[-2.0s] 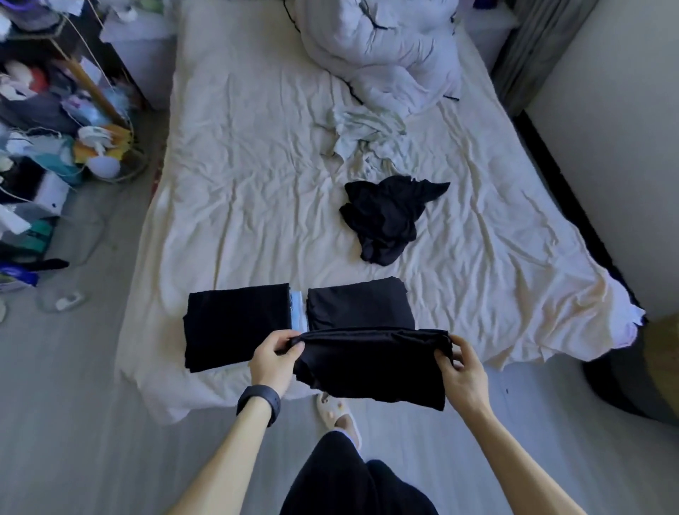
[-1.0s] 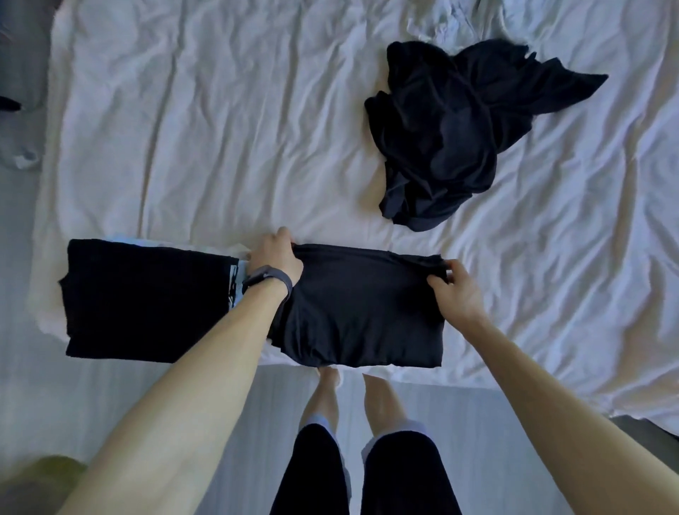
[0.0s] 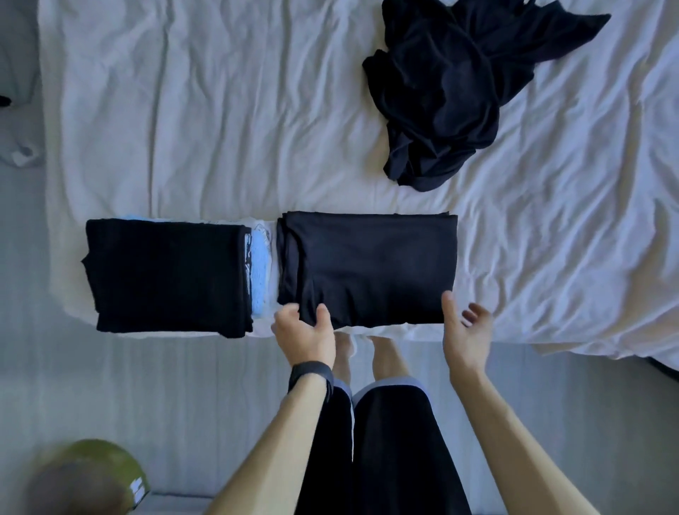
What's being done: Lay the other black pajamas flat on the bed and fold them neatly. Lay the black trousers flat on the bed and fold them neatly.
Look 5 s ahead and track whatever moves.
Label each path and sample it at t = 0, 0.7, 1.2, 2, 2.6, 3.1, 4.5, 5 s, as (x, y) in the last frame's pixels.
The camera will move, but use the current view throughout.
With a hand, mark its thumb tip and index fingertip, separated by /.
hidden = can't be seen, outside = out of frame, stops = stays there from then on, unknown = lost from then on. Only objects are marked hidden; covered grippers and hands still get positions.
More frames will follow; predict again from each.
left hand: (322, 304)/(303, 307) (302, 322)/(295, 312) (320, 225)/(320, 217) (334, 232)/(337, 202) (342, 249)/(333, 217) (337, 251)/(330, 221) unknown
right hand: (448, 293)/(468, 302) (446, 299)/(451, 295) (440, 226)/(441, 214) (422, 232)/(434, 208) (402, 243)/(415, 212) (399, 248)/(407, 219) unknown

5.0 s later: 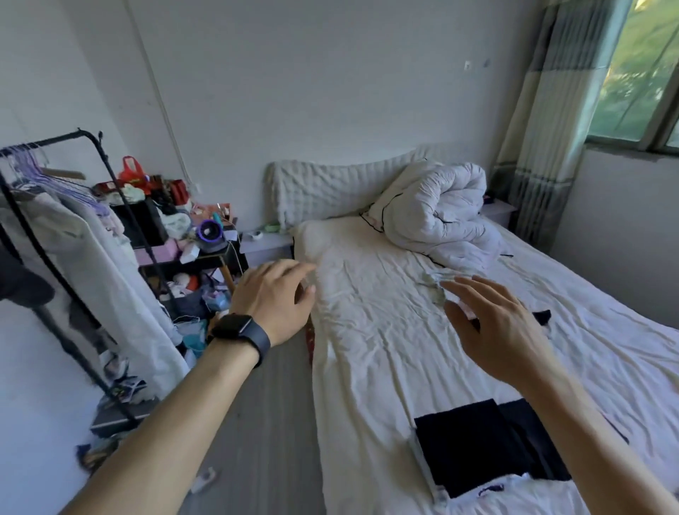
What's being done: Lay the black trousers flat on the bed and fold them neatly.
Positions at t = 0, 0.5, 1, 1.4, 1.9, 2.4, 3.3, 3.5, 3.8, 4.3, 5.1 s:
black long-sleeved pajama top: (541, 317) (541, 317) (541, 317) (541, 317) (541, 317) (541, 317) (541, 317) (505, 338) (483, 301) (395, 241) (332, 198)
left hand: (309, 287)/(311, 269) (241, 303)/(248, 296) (261, 275)/(268, 272) (300, 253)/(308, 253) (355, 246)/(364, 248) (385, 255)/(392, 258) (462, 324)/(477, 326) (471, 322)/(474, 324) (467, 278)/(471, 280) (391, 207)/(395, 208) (330, 144)/(329, 144)
right hand: (450, 303)/(445, 286) (324, 312)/(327, 302) (304, 287)/(308, 286) (317, 263)/(325, 262) (357, 257)/(366, 258) (387, 256)/(396, 259) (425, 339)/(439, 342) (425, 341)/(439, 343) (429, 324)/(437, 336) (373, 221)/(385, 224) (332, 160)/(334, 159)

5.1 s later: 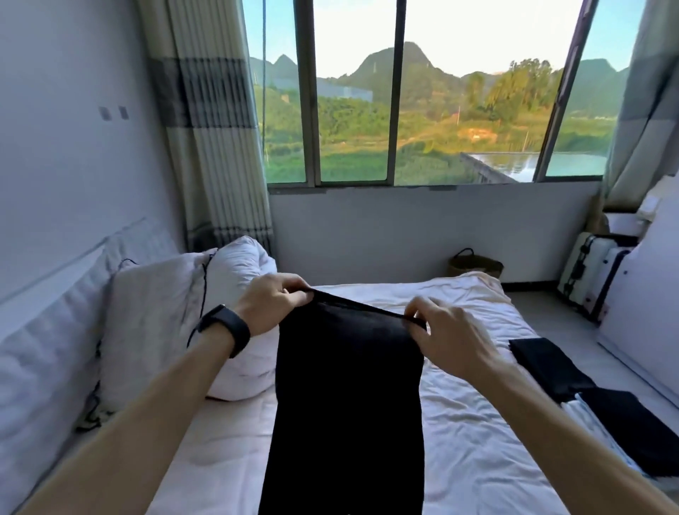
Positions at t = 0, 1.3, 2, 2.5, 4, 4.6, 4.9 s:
black long-sleeved pajama top: (348, 409) (379, 343) (353, 330) (333, 371) outside outside (344, 484)
left hand: (316, 297)/(317, 298) (311, 288)/(307, 292) (287, 247)/(275, 257) (242, 286)/(247, 288) (181, 495)/(194, 491) (199, 477)/(202, 474) (245, 394)/(244, 392)
right hand: (406, 323)/(406, 317) (411, 215)/(403, 206) (417, 255)/(424, 272) (428, 268)/(426, 268) (500, 444)/(496, 444) (513, 445)/(509, 433) (443, 390)/(442, 386)

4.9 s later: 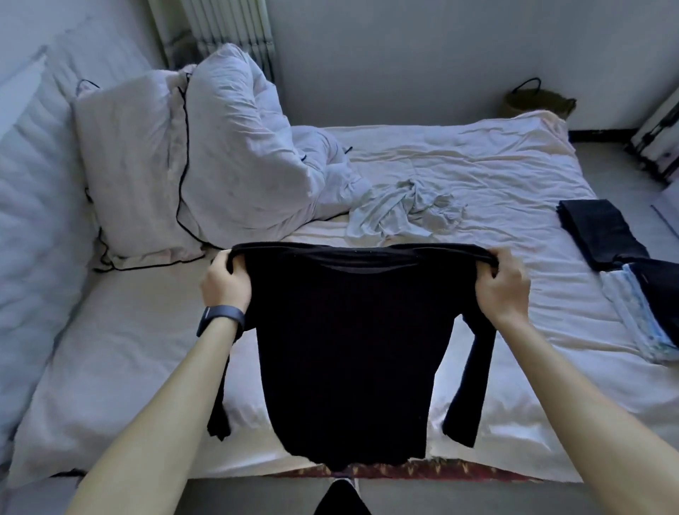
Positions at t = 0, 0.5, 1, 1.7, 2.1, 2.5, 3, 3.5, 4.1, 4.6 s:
black long-sleeved pajama top: (350, 356) (352, 328) (356, 341) (356, 335) (356, 339) (358, 345) (355, 351) stops
left hand: (234, 256)/(235, 253) (288, 252)/(293, 252) (317, 272)/(309, 254) (304, 414)/(286, 411) (276, 421)/(277, 427) (281, 438)/(279, 457) (279, 445)/(271, 437) (310, 354)/(309, 335) (322, 267)/(319, 253) (327, 251)/(324, 243)
right hand: (484, 264)/(483, 258) (417, 247)/(420, 248) (386, 279)/(396, 267) (399, 425)/(418, 423) (434, 425)/(437, 432) (424, 443)/(429, 449) (424, 450)/(434, 445) (392, 348)/(401, 332) (388, 274)/(396, 261) (389, 252)/(392, 248)

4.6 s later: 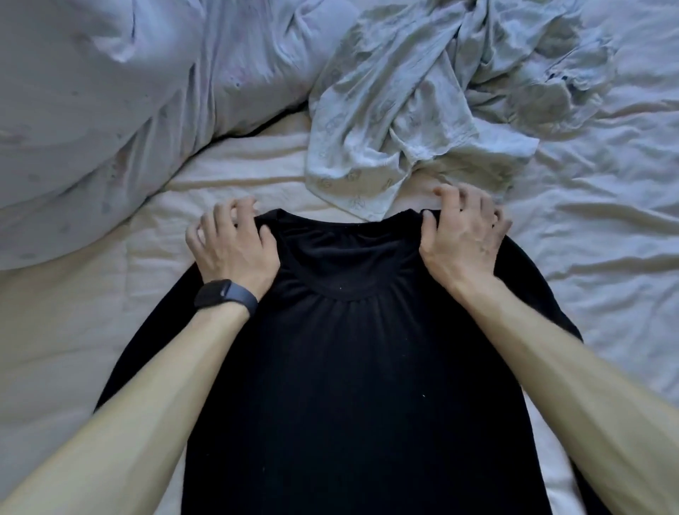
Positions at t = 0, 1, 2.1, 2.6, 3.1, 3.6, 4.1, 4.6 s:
black long-sleeved pajama top: (355, 404) (317, 420) (425, 382) (494, 330) (580, 305) (617, 261) (675, 276) (455, 371)
left hand: (264, 230)/(253, 207) (507, 455)/(502, 393) (630, 305)/(616, 275) (675, 273)/(651, 251) outside outside outside (674, 291)/(654, 256)
right hand: (429, 215)/(435, 198) outside outside outside outside outside outside outside

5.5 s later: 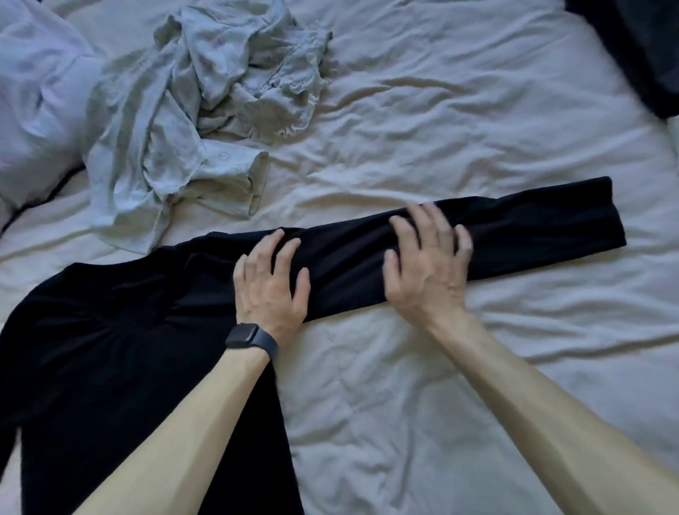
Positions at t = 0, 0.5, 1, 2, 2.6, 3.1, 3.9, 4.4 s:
black long-sleeved pajama top: (138, 398) (138, 398) (138, 398) (138, 398) outside (40, 482) (99, 420) outside
left hand: (305, 272)/(295, 240) (369, 275)/(344, 227) (467, 285)/(441, 217) outside outside outside outside outside
right hand: (395, 254)/(401, 221) (561, 227)/(591, 197) (557, 235)/(587, 197) outside/(61, 477) (15, 509)/(35, 450) outside outside outside

